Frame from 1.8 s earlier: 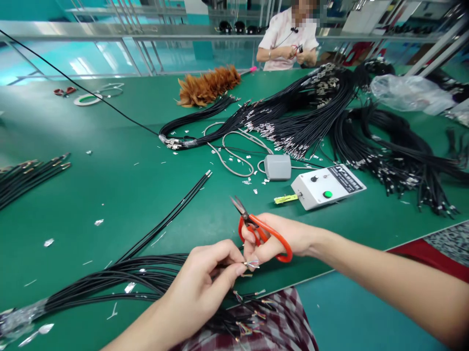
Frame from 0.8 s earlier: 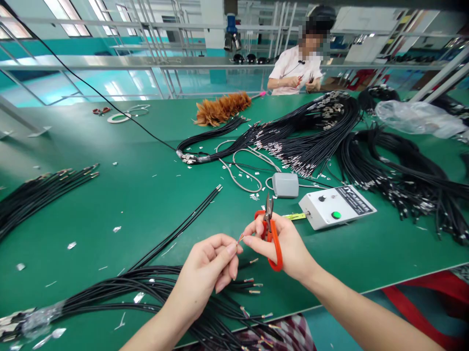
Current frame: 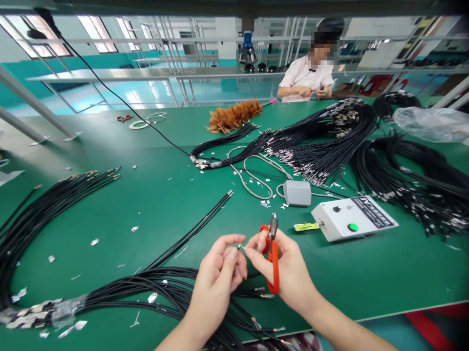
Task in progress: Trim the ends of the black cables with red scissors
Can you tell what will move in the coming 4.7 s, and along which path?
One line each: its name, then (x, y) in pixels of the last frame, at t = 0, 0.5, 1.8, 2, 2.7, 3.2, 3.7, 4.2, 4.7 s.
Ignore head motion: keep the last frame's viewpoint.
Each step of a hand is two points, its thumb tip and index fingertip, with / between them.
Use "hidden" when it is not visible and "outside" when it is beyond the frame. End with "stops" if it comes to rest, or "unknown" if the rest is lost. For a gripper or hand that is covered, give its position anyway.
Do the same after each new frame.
red-handled scissors: (272, 252) (248, 259) (242, 257) (240, 256) (269, 259) (283, 263) (292, 267) (287, 266) (308, 251)
black cable: (237, 249) (210, 248) (211, 247) (209, 248) (236, 252) (254, 257) (256, 260) (255, 257) (248, 272)
black cable: (195, 231) (195, 231) (195, 231) (195, 231) (195, 231) (195, 231) (195, 231) (195, 231) (217, 209)
left hand: (240, 244)/(246, 242) (217, 241)/(226, 234) (217, 241)/(228, 232) (216, 242)/(228, 233) (242, 248)/(239, 239) (259, 257)/(249, 241) (263, 262)/(260, 274) (262, 260)/(260, 270) (220, 234)/(225, 236)
right hand: (246, 249)/(260, 253) (230, 256)/(250, 259) (229, 254)/(247, 256) (228, 251)/(245, 255) (260, 253)/(274, 257) (285, 249)/(292, 262) (287, 260)/(298, 264) (281, 256)/(293, 266) (284, 245)/(301, 256)

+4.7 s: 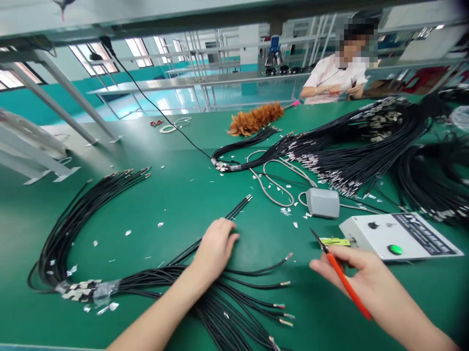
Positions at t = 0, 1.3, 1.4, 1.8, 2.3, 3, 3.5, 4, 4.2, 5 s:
red-handled scissors: (339, 271) (320, 253) (321, 258) (309, 267) (302, 270) (304, 264) (300, 259) (300, 259) (302, 263) (306, 259)
black cable: (236, 213) (259, 251) (263, 256) (265, 259) (265, 264) (265, 264) (263, 261) (263, 260) stops
left hand: (239, 238)/(244, 241) (270, 253)/(277, 260) (272, 258)/(278, 268) (274, 264)/(275, 279) (272, 267)/(269, 281) (273, 265)/(272, 283) (275, 264)/(266, 276) (270, 259)/(268, 276) (273, 258)/(268, 274) (266, 265)/(272, 281)
right hand: (310, 260)/(329, 275) (288, 247)/(291, 247) (286, 252)/(290, 251) (279, 263)/(285, 262) (275, 272)/(281, 269) (276, 265)/(284, 267) (275, 258)/(283, 257) (272, 253)/(283, 256) (274, 253)/(285, 259) (280, 255)/(289, 258)

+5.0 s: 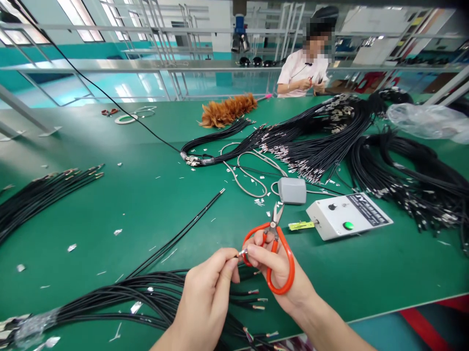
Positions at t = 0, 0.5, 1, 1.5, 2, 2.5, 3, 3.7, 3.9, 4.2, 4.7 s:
red-handled scissors: (273, 249) (273, 253) (270, 252) (272, 251) (276, 253) (267, 246) (270, 280) (269, 270) (270, 272) (273, 272) (258, 271)
black cable: (237, 255) (238, 254) (237, 257) (237, 257) (239, 253) (232, 247) (232, 243) (234, 247) (236, 248) (224, 243) (223, 248)
left hand: (235, 260)/(242, 276) (235, 260)/(242, 267) (235, 263)/(243, 266) (235, 262)/(242, 267) (241, 256)/(243, 269) (238, 245)/(237, 262) (237, 242)/(237, 256) (240, 246)/(240, 261) (239, 247)/(240, 262) (229, 241)/(230, 257) (226, 245)/(228, 263)
right hand: (248, 248)/(257, 250) (250, 253)/(258, 248) (245, 257)/(255, 248) (247, 255)/(256, 248) (245, 250)/(261, 250) (239, 244)/(251, 242) (244, 278)/(273, 281) (242, 275)/(272, 279) (241, 275)/(272, 275) (245, 275)/(275, 278) (230, 276)/(258, 271)

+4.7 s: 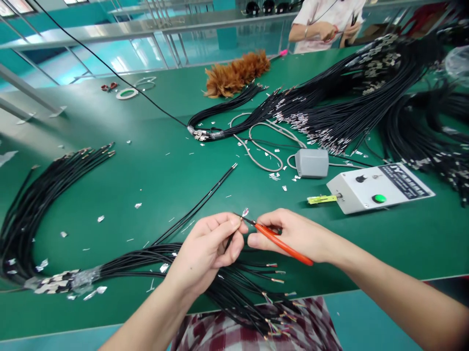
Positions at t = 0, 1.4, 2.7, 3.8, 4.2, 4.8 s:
red-handled scissors: (277, 241) (293, 247) (299, 224) (317, 207) (305, 213) (283, 247)
black cable: (240, 219) (253, 228) (261, 238) (255, 230) (259, 227) (265, 231)
left hand: (243, 216)/(247, 234) (262, 231)/(255, 241) (265, 235)/(262, 253) (255, 234)/(256, 244) (263, 231)/(260, 241) (270, 230)/(267, 246)
right hand: (249, 245)/(276, 242) (262, 256)/(288, 263) (272, 230)/(278, 227) (284, 229)/(295, 219) (276, 212)/(286, 211) (283, 230)/(281, 243)

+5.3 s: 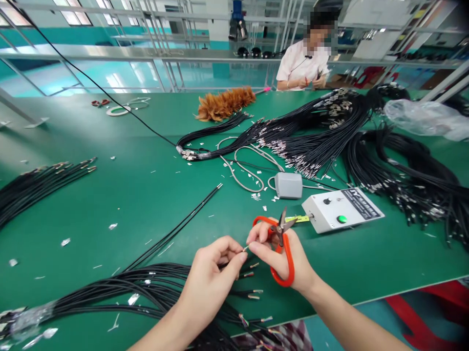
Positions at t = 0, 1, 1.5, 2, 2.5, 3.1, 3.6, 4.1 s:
red-handled scissors: (278, 246) (272, 298) (268, 294) (268, 292) (303, 258) (280, 237) (264, 249) (267, 254)
black cable: (243, 251) (239, 248) (239, 251) (241, 254) (236, 266) (236, 266) hidden hidden
black cable: (180, 224) (180, 224) (180, 224) (180, 224) (209, 195) (239, 239) (241, 248) (240, 247)
left hand: (247, 253)/(246, 263) (239, 242)/(235, 247) (238, 250)/(236, 257) (239, 251)/(238, 259) (215, 204)/(213, 208) (242, 241)/(251, 245) (244, 251)/(244, 263) (245, 251)/(242, 263)
right hand: (250, 243)/(263, 243) (251, 277)/(268, 330) (249, 269)/(266, 322) (253, 263)/(265, 314) (297, 232)/(295, 273) (254, 231)/(263, 234) (249, 246)/(256, 243) (244, 260)/(253, 254)

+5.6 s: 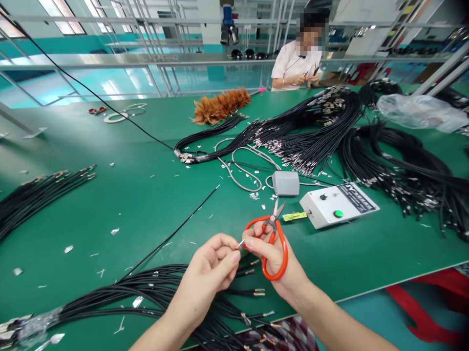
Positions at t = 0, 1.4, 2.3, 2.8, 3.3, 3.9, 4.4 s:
red-handled scissors: (269, 242) (275, 251) (280, 246) (273, 244) (274, 241) (273, 239) (272, 243)
left hand: (245, 248)/(239, 255) (243, 249)/(241, 257) (245, 247)/(244, 263) (246, 248)/(244, 264) (247, 246)/(243, 261) stops
right hand: (246, 240)/(257, 236) (249, 245)/(259, 244) (251, 246)/(263, 245) (248, 245)/(258, 242) (245, 246)/(258, 237) stops

